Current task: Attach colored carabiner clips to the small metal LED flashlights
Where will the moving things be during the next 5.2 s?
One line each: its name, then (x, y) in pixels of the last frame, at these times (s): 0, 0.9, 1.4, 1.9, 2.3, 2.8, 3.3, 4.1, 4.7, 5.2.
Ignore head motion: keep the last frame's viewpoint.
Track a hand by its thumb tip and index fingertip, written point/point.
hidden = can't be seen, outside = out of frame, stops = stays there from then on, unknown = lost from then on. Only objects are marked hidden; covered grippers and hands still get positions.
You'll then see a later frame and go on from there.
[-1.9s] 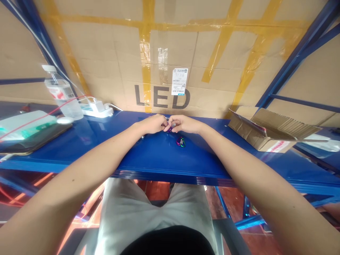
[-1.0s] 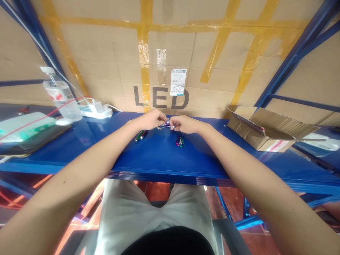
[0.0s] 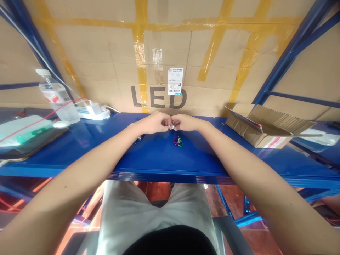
left hand: (167, 129)/(169, 129) (172, 127)/(173, 130) (168, 125)/(172, 126) (170, 128)/(175, 130) (163, 120)/(168, 122) (158, 129)/(160, 131) (158, 128)/(160, 130) (160, 127)/(162, 128) (172, 125)/(172, 127) (171, 125)/(175, 124)
right hand: (177, 129)/(172, 128) (177, 129)/(169, 127) (176, 129)/(169, 127) (177, 128)/(170, 127) (176, 129)/(171, 127) (169, 130)/(168, 124) (169, 132)/(169, 127) (172, 131)/(168, 131) (176, 129)/(169, 126) (172, 130)/(167, 125)

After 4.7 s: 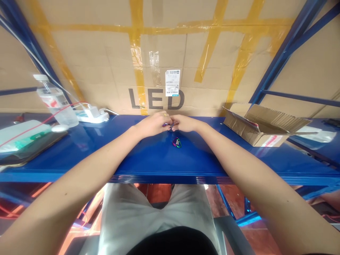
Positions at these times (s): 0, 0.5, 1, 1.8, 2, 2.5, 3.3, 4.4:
purple metal LED flashlight: (170, 126) (167, 125) (163, 118) (161, 118) (161, 118) (164, 117) (165, 116) (166, 112)
silver flashlight end cap with chain: hidden hidden (173, 127) (171, 125) (170, 124) (168, 116) (168, 116) (170, 111)
left hand: (171, 126)/(171, 128) (169, 126)/(173, 125) (165, 120)/(166, 119) (162, 115)/(165, 114) (162, 116)/(164, 113) (166, 121)/(167, 120) (165, 118)/(166, 118) (163, 113)/(168, 113)
right hand: (174, 130)/(168, 128) (171, 131)/(165, 126) (177, 120)/(175, 116) (171, 127)/(169, 128) (170, 126)/(169, 128) (168, 115)/(169, 116) (167, 117)/(170, 121) (173, 109)/(171, 113)

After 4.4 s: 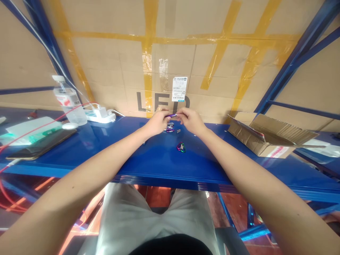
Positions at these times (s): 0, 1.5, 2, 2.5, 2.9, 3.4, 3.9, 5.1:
left hand: (169, 117)/(174, 117) (168, 115)/(170, 114) (169, 121)/(175, 121) (171, 110)/(171, 114) (171, 115)/(171, 115) (172, 123)/(175, 124) (173, 119)/(174, 122) (170, 121)/(170, 124)
right hand: (179, 114)/(177, 118) (176, 115)/(178, 118) (175, 120)/(180, 122) (173, 117)/(179, 119) (174, 117)/(179, 119) (176, 121)/(182, 121) stops

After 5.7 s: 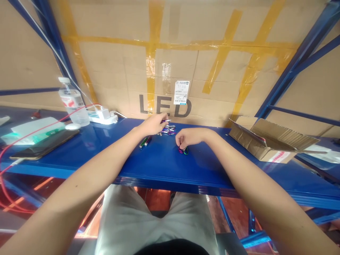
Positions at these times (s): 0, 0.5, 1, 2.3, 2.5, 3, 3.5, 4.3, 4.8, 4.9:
purple metal LED flashlight: (165, 121) (165, 118) (171, 124) (173, 124) (173, 124) (173, 124) (173, 124) (170, 124) (168, 123) (168, 122)
silver flashlight end cap with chain: (169, 121) (169, 118) (176, 125) hidden hidden hidden hidden (175, 124) stops
dark metallic carabiner clip: (181, 147) (181, 130) (181, 127) stops
left hand: (166, 122)/(167, 122) (167, 119)/(167, 120) (173, 126)/(173, 125) (175, 125)/(172, 128) (175, 125)/(173, 129) (174, 124)/(171, 128) (174, 125)/(171, 128) (171, 124)/(171, 126) stops
right hand: (182, 149)/(180, 148) (180, 132)/(177, 130) (177, 128)/(180, 126) (178, 127)/(181, 124) (178, 128)/(181, 124) (179, 127)/(182, 124) (178, 128)/(182, 124) (177, 125)/(179, 127) (177, 130)/(176, 132) (176, 130)/(175, 132)

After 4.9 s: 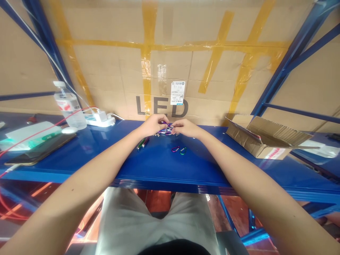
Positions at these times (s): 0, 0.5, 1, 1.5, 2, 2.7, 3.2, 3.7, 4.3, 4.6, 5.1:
left hand: (168, 126)/(169, 125) (172, 127)/(169, 125) (160, 105)/(169, 115) (155, 103)/(171, 117) (154, 103)/(171, 115) stops

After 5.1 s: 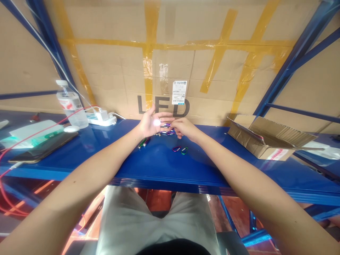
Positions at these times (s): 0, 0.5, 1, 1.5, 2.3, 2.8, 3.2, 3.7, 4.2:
purple metal LED flashlight: (168, 126) (168, 126) (168, 126) (168, 126) (167, 126) (168, 126) (170, 124) (177, 125) (175, 126)
left hand: (154, 103)/(172, 113) (154, 103)/(172, 113) (154, 103)/(173, 114) (153, 102)/(173, 113) (154, 102)/(173, 114) (155, 102)/(173, 115) (171, 125)/(170, 124) (160, 128)/(160, 129) (160, 136)/(161, 135)

